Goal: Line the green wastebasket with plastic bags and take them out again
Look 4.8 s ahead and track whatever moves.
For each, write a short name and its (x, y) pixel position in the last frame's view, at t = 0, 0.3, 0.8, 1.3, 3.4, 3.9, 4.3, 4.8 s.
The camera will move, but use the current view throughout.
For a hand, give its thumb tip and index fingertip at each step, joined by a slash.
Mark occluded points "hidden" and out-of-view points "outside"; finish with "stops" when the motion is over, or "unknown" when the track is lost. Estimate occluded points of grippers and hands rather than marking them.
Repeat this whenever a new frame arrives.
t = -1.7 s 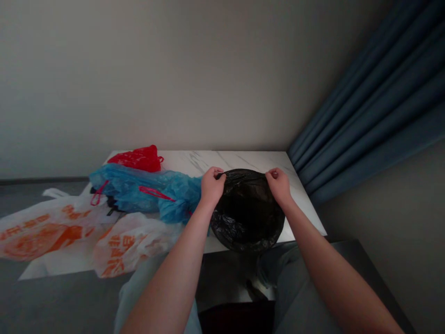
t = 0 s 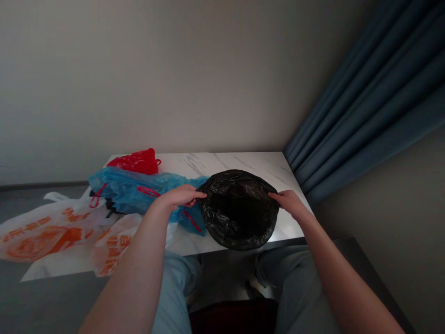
black plastic bag: (238, 209) (237, 209) (241, 208) (241, 208) (237, 197) (234, 189) (231, 186) (236, 193)
left hand: (209, 197)/(198, 199) (210, 188)/(207, 191) (218, 178)/(218, 171) (208, 207)/(215, 204) (207, 204)/(200, 203) (183, 170)/(177, 176) (175, 165)/(176, 172) (210, 169)/(206, 162)
right hand: (268, 194)/(278, 204) (265, 195)/(275, 209) (251, 192)/(249, 202) (260, 174)/(263, 178) (284, 169)/(284, 170) (293, 170)/(291, 172) (291, 161)/(285, 167) (272, 164)/(272, 163)

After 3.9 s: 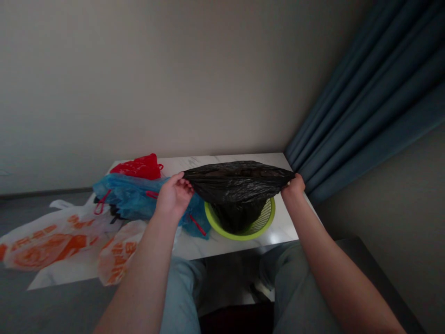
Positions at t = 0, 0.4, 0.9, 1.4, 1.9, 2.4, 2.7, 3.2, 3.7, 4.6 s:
black plastic bag: (237, 192) (234, 189) (239, 196) (244, 206) (243, 214) (242, 214) (241, 213) (243, 214) (238, 211) (232, 210)
left hand: (186, 175)/(180, 181) (179, 170)/(179, 176) (213, 173)/(209, 166) (240, 187)/(243, 186) (240, 187)/(245, 188) (240, 183)/(238, 183) (235, 180)/(235, 185) (245, 192)/(240, 180) (230, 185)/(233, 183) (223, 183)/(227, 185)
right hand: (295, 171)/(293, 173) (292, 162)/(287, 168) (273, 166)/(274, 165) (245, 175)/(242, 177) (244, 180)/(231, 182) (241, 180)/(238, 188) (241, 180)/(239, 186) (240, 180)/(239, 180) (237, 196)/(238, 189) (234, 190)/(234, 192)

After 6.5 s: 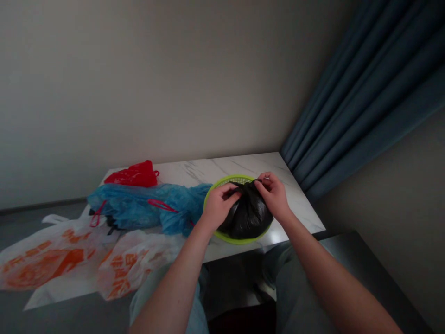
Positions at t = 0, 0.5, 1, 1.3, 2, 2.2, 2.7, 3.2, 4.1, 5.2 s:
black plastic bag: (248, 212) (245, 213) hidden (163, 158) (191, 172) stops
blue drawstring plastic bag: (182, 209) (182, 209) (182, 209) (182, 209) (178, 222) (175, 220) (193, 186) (237, 180) (232, 199) (241, 205)
left hand: (242, 193)/(242, 193) (240, 192)/(242, 190) (183, 161)/(178, 158) (190, 180)/(191, 181) (180, 209)/(176, 202) (185, 187)/(187, 182) (238, 194)/(238, 191) (250, 198)/(243, 180) (238, 187)/(236, 190) (213, 186)/(215, 181)
right hand: (254, 182)/(259, 182) (247, 192)/(246, 191) (246, 189)/(248, 171) (244, 192)/(242, 183) (245, 192)/(243, 189) (241, 190)/(239, 184) (231, 208)/(228, 198) (268, 195)/(263, 192) (250, 211)/(250, 210) (243, 231)/(240, 194)

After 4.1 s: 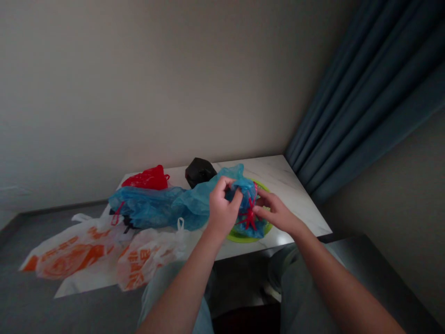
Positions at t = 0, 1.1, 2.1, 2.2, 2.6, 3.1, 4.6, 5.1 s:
blue drawstring plastic bag: (229, 195) (236, 200) (256, 201) (252, 204) (241, 209) (237, 215) (238, 200) (237, 200)
left hand: (239, 188)/(238, 191) (217, 188)/(220, 183) (213, 209)/(222, 198) (215, 211)/(224, 200) (240, 218)/(236, 225) (220, 194)/(227, 191) unknown
right hand: (251, 210)/(251, 210) (246, 230)/(242, 195) (306, 171)/(293, 183) (292, 177)/(280, 188) (252, 206)/(246, 202) (251, 201)/(249, 202) (268, 182)/(267, 185) (264, 186)/(264, 188)

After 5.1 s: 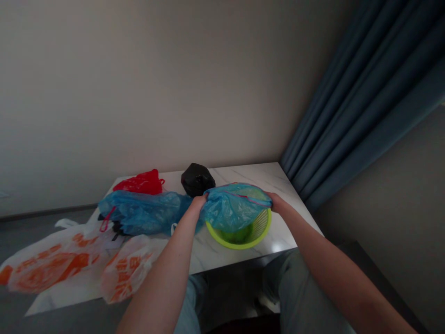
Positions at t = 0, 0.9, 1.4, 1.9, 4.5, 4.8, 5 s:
blue drawstring plastic bag: (234, 206) (234, 213) (240, 213) (241, 203) (237, 222) (242, 232) (244, 227)
green wastebasket: (238, 218) (238, 218) (238, 218) (242, 204) (238, 220) (242, 227) (244, 222)
right hand: (260, 193)/(260, 195) (262, 220)/(259, 202) (259, 238)/(252, 224) (253, 231)/(255, 228) (231, 249)/(234, 245) unknown

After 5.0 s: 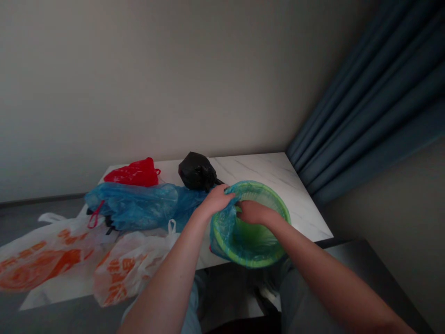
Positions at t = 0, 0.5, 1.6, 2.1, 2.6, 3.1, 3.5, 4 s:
blue drawstring plastic bag: (248, 225) (246, 225) (249, 226) (250, 229) (246, 222) (247, 214) (252, 212) (253, 211)
green wastebasket: (251, 225) (250, 224) (250, 227) (252, 230) (247, 223) (248, 215) (253, 213) (254, 212)
left hand: (234, 194)/(234, 193) (228, 194)/(230, 190) (219, 220)/(219, 220) (224, 214)/(224, 215) (220, 204)/(218, 208) (217, 189)/(216, 194) (222, 201)/(219, 205) unknown
right hand: (237, 214)/(237, 208) (243, 224)/(245, 224) (260, 200)/(262, 202) unknown

